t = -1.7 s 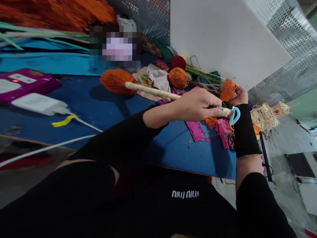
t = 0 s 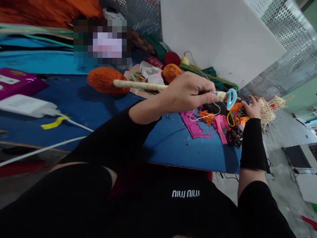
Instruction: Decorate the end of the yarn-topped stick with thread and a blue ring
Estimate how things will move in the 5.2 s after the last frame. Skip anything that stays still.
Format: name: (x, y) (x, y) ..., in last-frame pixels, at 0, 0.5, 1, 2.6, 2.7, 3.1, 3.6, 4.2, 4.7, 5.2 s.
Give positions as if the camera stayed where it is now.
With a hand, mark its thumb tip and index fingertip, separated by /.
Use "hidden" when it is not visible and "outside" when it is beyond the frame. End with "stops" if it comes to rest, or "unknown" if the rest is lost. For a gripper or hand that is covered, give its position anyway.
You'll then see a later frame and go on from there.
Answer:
thread-wrapped stick with orange yarn head and blue ring: (159, 87) (163, 92) (164, 93) (160, 101) (160, 101) (159, 99) (154, 94) (153, 93) (155, 93) (158, 99)
pale yellow thread strand: (211, 113) (206, 117) (211, 119) (216, 104) (215, 104) (214, 101) (209, 95) (207, 93) (207, 94) (209, 96)
left hand: (219, 96)/(207, 103) (219, 104)/(214, 108) (219, 106)/(212, 107) (214, 119)/(209, 122) (213, 119)/(208, 123) (212, 116)/(215, 114) (214, 108)/(216, 108) (214, 105)/(214, 105) (213, 108)/(211, 111) (212, 121)/(211, 126)
right hand: (249, 97)/(248, 100) (222, 107)/(225, 99) (222, 110)/(218, 116) (215, 108)/(218, 118) (215, 108)/(217, 118) (216, 111)/(218, 116) (218, 116)/(215, 117) (218, 112)/(214, 117) (212, 111)/(213, 118) unknown

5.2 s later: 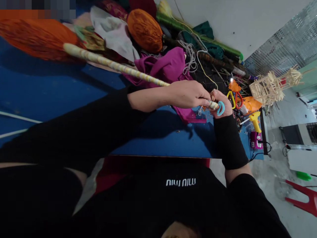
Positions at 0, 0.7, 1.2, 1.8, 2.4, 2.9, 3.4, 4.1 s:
thread-wrapped stick with orange yarn head and blue ring: (124, 69) (124, 66) (116, 63) (113, 59) (118, 65) (121, 68) (124, 67) (121, 70)
pale yellow thread strand: (201, 64) (204, 71) (202, 66) (200, 61) (202, 67) (204, 72) stops
left hand: (207, 103)/(206, 108) (208, 98)/(209, 98) (211, 88)/(212, 89) (210, 85)/(208, 87) (208, 98)/(206, 103) (207, 105)/(206, 109) (207, 103)/(206, 105) (210, 94)/(212, 92)

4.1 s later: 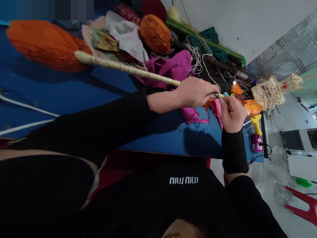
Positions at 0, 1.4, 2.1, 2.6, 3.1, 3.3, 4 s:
thread-wrapped stick with orange yarn head and blue ring: (132, 70) (133, 70) (132, 68) (135, 70) (138, 76) (138, 76) (134, 72)
left hand: (213, 95)/(215, 94) (215, 94)/(218, 94) (215, 94)/(216, 96) (213, 102)/(211, 106) (211, 113)/(206, 118) (211, 114)/(205, 118) (214, 99)/(215, 99)
right hand: (222, 99)/(220, 104) (228, 103)/(220, 106) (217, 99)/(212, 105) (216, 99)/(216, 105) (216, 97)/(216, 108) (217, 98)/(216, 109) (217, 104)/(216, 103)

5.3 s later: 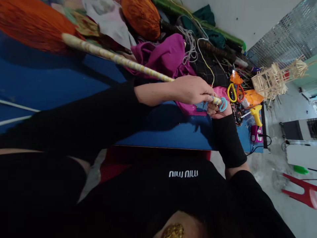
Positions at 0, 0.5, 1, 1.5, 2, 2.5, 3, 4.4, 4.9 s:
thread-wrapped stick with orange yarn head and blue ring: (123, 61) (127, 64) (124, 63) (121, 66) (117, 59) (118, 59) (124, 65) (121, 67) (122, 68)
pale yellow thread strand: (205, 63) (206, 64) (205, 62) (203, 61) (202, 56) (202, 57) hidden (204, 57) (204, 57)
left hand: (210, 98)/(209, 102) (207, 103)/(206, 107) (209, 99)/(210, 100) (210, 94)/(213, 93) (210, 85)/(214, 86) (210, 94)/(212, 98) (207, 106)/(200, 111) (212, 91)/(213, 90) (212, 91)/(214, 90)

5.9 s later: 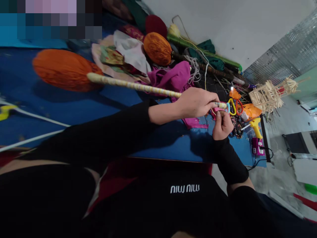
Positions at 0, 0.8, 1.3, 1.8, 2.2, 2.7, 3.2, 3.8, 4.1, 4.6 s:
thread-wrapped stick with orange yarn head and blue ring: (141, 87) (148, 87) (142, 89) (142, 90) (140, 89) (136, 89) (136, 86) (137, 82) (141, 83) (142, 87)
pale yellow thread strand: (206, 77) (205, 77) (207, 81) (207, 83) (212, 81) (209, 77) (208, 74) (208, 77) (207, 77) (208, 83)
left hand: (214, 104)/(216, 103) (218, 107)/(215, 108) (214, 114)/(213, 115) (210, 119)/(207, 123) (213, 110)/(212, 110) (213, 104)/(213, 103) (212, 104)/(213, 102) (211, 105)/(211, 107) (210, 112)/(209, 117) (208, 121)/(201, 125)
right hand: (218, 113)/(215, 115) (217, 111)/(214, 116) (214, 105)/(217, 112) (217, 106)/(217, 116) (216, 110)/(217, 110) (218, 112)/(213, 112) (216, 108)/(213, 113) (214, 108)/(211, 112) (214, 107)/(215, 113) (210, 110)/(213, 119)

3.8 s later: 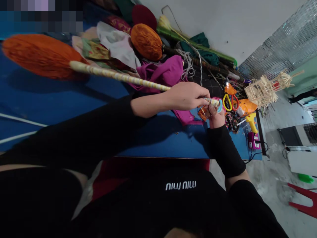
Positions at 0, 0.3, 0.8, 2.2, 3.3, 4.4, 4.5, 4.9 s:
thread-wrapped stick with orange yarn head and blue ring: (125, 78) (129, 79) (130, 83) (123, 79) (130, 83) (120, 85) (117, 88) (120, 85)
pale yellow thread strand: (201, 71) (201, 72) (201, 78) (193, 66) (195, 77) (203, 67) (202, 69) (199, 67)
pale yellow thread ball: (164, 23) (164, 23) (164, 23) (164, 23) (164, 23) (172, 26) (178, 29) (177, 28)
orange yarn scrap: (203, 114) (203, 114) (203, 114) (206, 116) (204, 121) (202, 115) stops
left hand: (205, 101)/(206, 103) (205, 108)/(204, 113) (203, 117)/(197, 121) (208, 96)/(208, 96) (205, 114)/(203, 116) (205, 101)/(207, 99) stops
right hand: (209, 104)/(207, 108) (209, 103)/(211, 109) (204, 106)/(209, 115) (212, 107)/(209, 112) (210, 102)/(210, 111) (218, 104)/(223, 103) (218, 105)/(219, 108) (211, 110)/(208, 112)

